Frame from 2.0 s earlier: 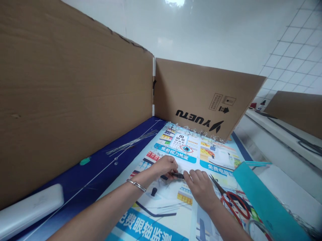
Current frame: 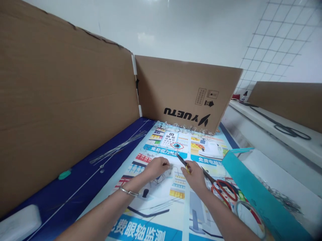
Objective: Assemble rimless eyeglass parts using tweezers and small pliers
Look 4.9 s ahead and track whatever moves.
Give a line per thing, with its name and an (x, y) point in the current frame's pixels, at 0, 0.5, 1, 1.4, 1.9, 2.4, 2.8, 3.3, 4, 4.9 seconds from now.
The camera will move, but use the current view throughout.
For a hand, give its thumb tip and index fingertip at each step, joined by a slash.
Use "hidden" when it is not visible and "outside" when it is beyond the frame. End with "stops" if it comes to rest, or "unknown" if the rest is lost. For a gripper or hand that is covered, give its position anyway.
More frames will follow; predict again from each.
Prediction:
small yellow-handled pliers: (186, 164) (184, 166) (186, 165) (185, 166) (183, 168) (180, 168) (177, 168) (174, 170) stops
thin bent metal wire piece: (170, 166) (173, 168) (164, 171) (163, 175) (162, 174) (164, 164) (166, 163) (165, 166) stops
left hand: (169, 166)/(169, 168) (172, 170)/(172, 170) (164, 169)/(166, 170) (160, 175)/(161, 176) (159, 173)/(161, 176) (165, 159)/(164, 161) (165, 157)/(166, 159) (165, 159)/(166, 160) (165, 160)/(166, 161) (164, 157)/(165, 159)
right hand: (185, 168)/(185, 162) (182, 170)/(184, 164) (189, 171)/(187, 163) (186, 172)/(185, 164) (185, 173)/(184, 166) (184, 172)/(182, 165) (183, 171)/(179, 164) (182, 172)/(177, 166) stops

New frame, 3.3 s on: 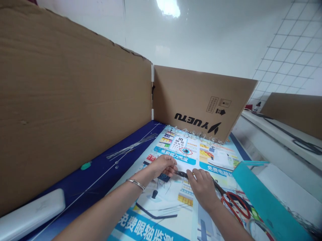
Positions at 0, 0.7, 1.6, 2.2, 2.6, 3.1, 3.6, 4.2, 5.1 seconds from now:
small yellow-handled pliers: (185, 175) (184, 175) (184, 174) (186, 178) (187, 179) (185, 177) (187, 175) (181, 179) (180, 180)
thin bent metal wire piece: (176, 170) (175, 171) (175, 170) (176, 169) (176, 170) (175, 170) (176, 168) (174, 176) (173, 177)
left hand: (176, 162)/(176, 164) (176, 163)/(176, 164) (176, 160)/(176, 163) (177, 160)/(178, 164) (178, 161)/(178, 165) (177, 161)/(177, 165) (177, 164)/(178, 168) (178, 169)/(179, 172) (178, 171)/(179, 174)
right hand: (193, 178)/(187, 171) (193, 178)/(187, 172) (191, 178)/(187, 172) (187, 182)/(187, 178) (188, 182)/(187, 183) (187, 182)/(186, 177) (189, 179)/(188, 174) (190, 181)/(184, 175) (189, 181)/(183, 176)

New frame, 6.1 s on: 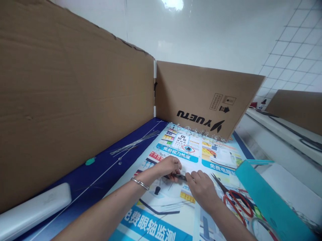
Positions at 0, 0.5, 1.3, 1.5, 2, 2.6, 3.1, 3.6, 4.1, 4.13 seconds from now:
small yellow-handled pliers: (184, 178) (184, 178) (187, 180) (187, 180) (187, 179) (195, 170) (189, 170) (192, 171) (195, 169) (195, 169)
thin bent metal wire piece: (177, 174) (178, 172) (179, 172) (179, 171) (177, 166) (179, 165) (180, 166) (175, 168) (174, 172) (174, 173)
left hand: (181, 167)/(182, 170) (183, 164)/(182, 168) (184, 165)/(184, 170) (185, 165)/(184, 169) (177, 164)/(178, 166) (179, 165)/(179, 164) (181, 168)/(181, 167) (170, 170)/(171, 171) (170, 175)/(171, 175) (170, 175)/(171, 175)
right hand: (191, 181)/(186, 175) (187, 182)/(186, 178) (187, 183)/(190, 188) (187, 183)/(189, 188) (187, 183)/(188, 178) (195, 174)/(196, 168) (189, 174)/(191, 169) (196, 177)/(193, 169) (197, 175)/(195, 166) (197, 175)/(194, 166)

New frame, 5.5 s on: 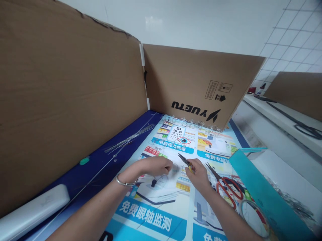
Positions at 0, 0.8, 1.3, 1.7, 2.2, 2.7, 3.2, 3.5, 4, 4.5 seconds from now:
small yellow-handled pliers: (188, 163) (186, 164) (187, 165) (186, 164) (185, 164) (185, 165) (186, 165) (184, 164) (183, 165) (181, 166)
thin bent metal wire piece: (171, 169) (171, 170) (171, 167) (171, 154) (172, 152) (169, 151) (171, 153) (174, 159) (173, 161) (172, 162)
left hand: (166, 172)/(167, 175) (166, 176)/(167, 176) (168, 169)/(170, 171) (170, 154)/(171, 156) (170, 151)/(173, 151) (167, 152)/(171, 150) (171, 151)/(173, 152) (173, 153)/(174, 154) (173, 153)/(173, 156) (173, 155)/(173, 158)

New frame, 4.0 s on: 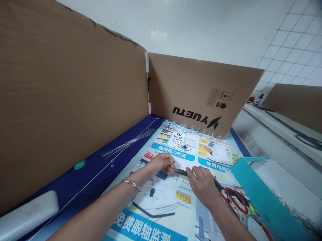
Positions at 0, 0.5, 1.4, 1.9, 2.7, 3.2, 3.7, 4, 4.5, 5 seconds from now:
left hand: (174, 160)/(174, 163) (174, 162)/(174, 165) (174, 161)/(174, 164) (175, 161)/(175, 164) (175, 158)/(178, 158) (174, 157)/(174, 160) (176, 158)/(177, 160) (178, 159)/(178, 160) (179, 162)/(179, 164) (180, 164)/(180, 166)
right hand: (192, 176)/(186, 169) (192, 177)/(185, 171) (190, 177)/(184, 171) (186, 179)/(184, 173) (186, 178)/(185, 173) (187, 176)/(187, 170) stops

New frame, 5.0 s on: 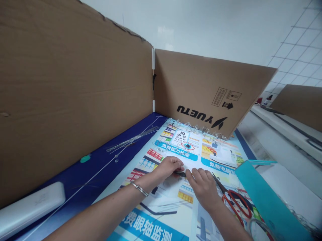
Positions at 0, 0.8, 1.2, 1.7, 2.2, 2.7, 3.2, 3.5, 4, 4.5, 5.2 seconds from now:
small yellow-handled pliers: (184, 174) (183, 175) (183, 176) (184, 175) (184, 175) (185, 176) (190, 172) (193, 171) (196, 169) (202, 166) (198, 168)
thin bent metal wire piece: (179, 171) (179, 172) (178, 172) (178, 171) (178, 169) (179, 170) (178, 161) (176, 163) (173, 163) (174, 168) (174, 167)
left hand: (184, 164)/(183, 166) (184, 165)/(184, 166) (184, 165)/(184, 166) (183, 162)/(183, 165) (183, 161)/(184, 164) (185, 163)/(186, 167) (177, 157)/(179, 158) (177, 161)/(179, 163) (170, 167)/(173, 165) (171, 170)/(173, 170) (168, 169)/(171, 170)
right hand: (192, 178)/(186, 172) (192, 178)/(186, 172) (191, 178)/(186, 172) (191, 178)/(187, 171) (189, 179)/(187, 173) (187, 181)/(187, 176) (190, 176)/(191, 171) (194, 175)/(194, 169) (196, 173)/(195, 167) (201, 171)/(202, 166) (196, 175)/(197, 167)

